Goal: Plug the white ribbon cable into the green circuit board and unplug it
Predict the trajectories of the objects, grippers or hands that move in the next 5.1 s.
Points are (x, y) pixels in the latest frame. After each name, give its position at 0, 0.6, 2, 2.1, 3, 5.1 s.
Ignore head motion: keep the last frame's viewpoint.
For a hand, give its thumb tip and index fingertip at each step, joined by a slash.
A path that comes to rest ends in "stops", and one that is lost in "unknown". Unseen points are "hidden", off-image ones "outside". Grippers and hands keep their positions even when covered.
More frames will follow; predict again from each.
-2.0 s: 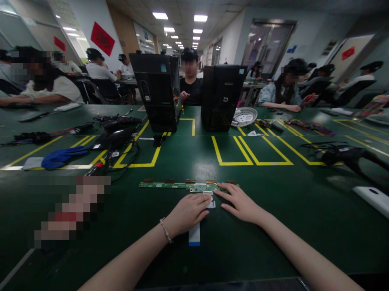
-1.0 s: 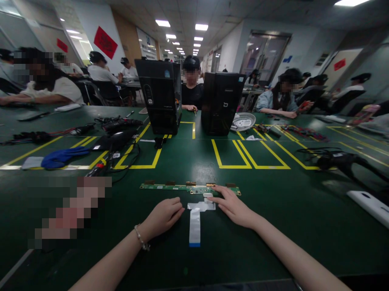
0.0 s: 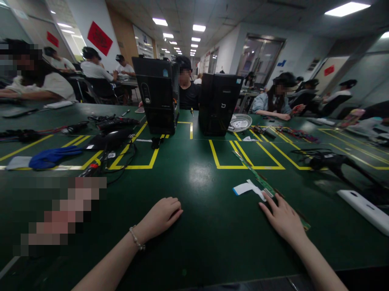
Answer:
long green circuit board: (265, 184) (308, 186) (310, 187) (310, 187) (310, 187) (273, 189)
white ribbon cable with blue tip: (248, 187) (290, 182) (292, 188) (291, 188) (188, 232) (187, 225)
left hand: (181, 212)/(179, 216) (181, 211)/(178, 216) (180, 211)/(179, 215) (181, 211)/(179, 215) (195, 223)/(203, 219) (200, 219)/(208, 208)
right hand: (261, 203)/(265, 192) (302, 194)/(307, 192) (304, 193)/(309, 195) (304, 194)/(311, 193) (208, 236)/(197, 214) (297, 219)/(302, 209)

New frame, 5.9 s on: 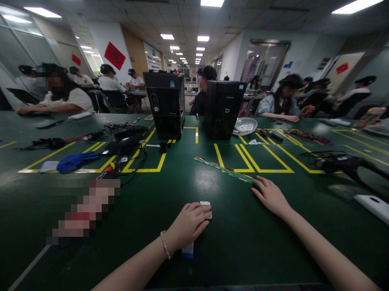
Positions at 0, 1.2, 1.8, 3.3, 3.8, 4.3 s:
long green circuit board: (230, 171) (202, 185) (188, 189) (188, 194) stops
left hand: (208, 223)/(215, 214) (208, 225)/(213, 214) (209, 227)/(212, 212) (212, 231)/(212, 208) stops
right hand: (253, 188)/(253, 181) (226, 206)/(221, 193) (216, 210)/(211, 194) (218, 214)/(211, 198) unknown

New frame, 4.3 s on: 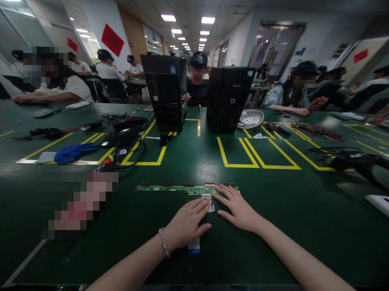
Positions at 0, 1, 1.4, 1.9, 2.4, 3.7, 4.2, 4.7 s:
long green circuit board: (188, 189) (188, 190) (188, 189) (189, 190) (189, 190) (314, 198) (327, 187) (327, 187)
white ribbon cable with blue tip: (194, 221) (194, 221) (195, 220) (194, 220) (194, 220) (288, 192) (305, 184) (305, 183)
left hand: (212, 227)/(213, 204) (212, 224)/(213, 203) (210, 220)/(215, 203) (192, 200)/(194, 207) (192, 209)/(190, 215) (192, 213)/(192, 214) stops
right hand: (218, 212)/(212, 194) (219, 211)/(212, 194) (219, 211)/(212, 194) (220, 209)/(210, 198) (215, 217)/(206, 201) (310, 212)/(310, 201) (324, 200)/(329, 197) (323, 199)/(329, 196)

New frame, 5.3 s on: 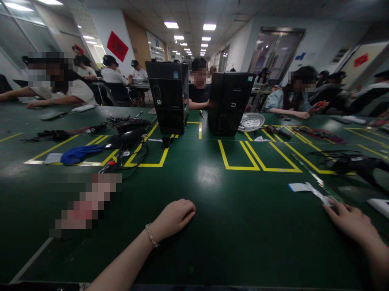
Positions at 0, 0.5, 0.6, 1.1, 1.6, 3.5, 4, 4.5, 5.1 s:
long green circuit board: (328, 191) (330, 192) (330, 192) (330, 192) (330, 192) (297, 197) hidden hidden (202, 183)
white ribbon cable with blue tip: (306, 188) (307, 191) (308, 191) (297, 210) (206, 218) (190, 226) stops
left hand: (192, 214)/(193, 215) (193, 213)/(194, 215) (193, 214)/(194, 215) (193, 215)/(194, 216) (192, 210)/(194, 213) (193, 216)/(197, 217) (193, 219)/(198, 220) (196, 219)/(200, 221) (197, 221)/(200, 223)
right hand: (325, 202)/(331, 202) (327, 203)/(334, 200) (325, 203)/(330, 198) (298, 201)/(292, 194) (221, 226)/(212, 208) (344, 233)/(346, 219) unknown

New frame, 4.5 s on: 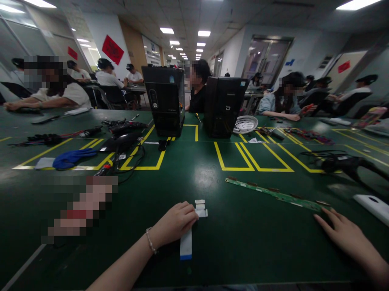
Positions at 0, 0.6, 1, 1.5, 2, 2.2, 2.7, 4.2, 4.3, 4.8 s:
long green circuit board: hidden (199, 185) (189, 184) (189, 184) (189, 187) (188, 187) (185, 189) hidden (185, 190) (185, 189)
white ribbon cable with blue tip: (187, 228) (187, 228) (187, 227) (187, 227) (188, 226) (188, 225) (190, 223) stops
left hand: (193, 220)/(197, 222) (194, 222)/(197, 224) (194, 221)/(197, 223) (196, 214)/(202, 207) (207, 221)/(208, 209) (206, 223)/(210, 210) (206, 225)/(208, 209) (209, 224)/(209, 206) stops

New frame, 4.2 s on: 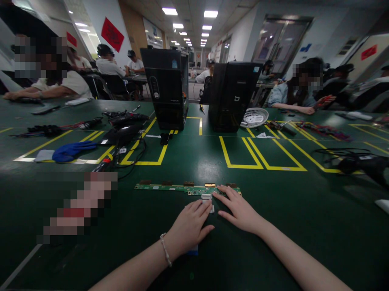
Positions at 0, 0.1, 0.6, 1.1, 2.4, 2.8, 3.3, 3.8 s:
long green circuit board: hidden (188, 189) (189, 189) (188, 188) (190, 193) (190, 196) (190, 197) (217, 198)
white ribbon cable with blue tip: (194, 222) (194, 222) (194, 222) (194, 222) (193, 221) (193, 221) (193, 221) (209, 216)
left hand: (214, 227)/(214, 207) (214, 226)/(214, 207) (213, 225)/(214, 207) (209, 223)/(212, 207) (199, 206)/(209, 198) (169, 215)/(173, 203) (167, 221)/(171, 207) (168, 223)/(171, 209)

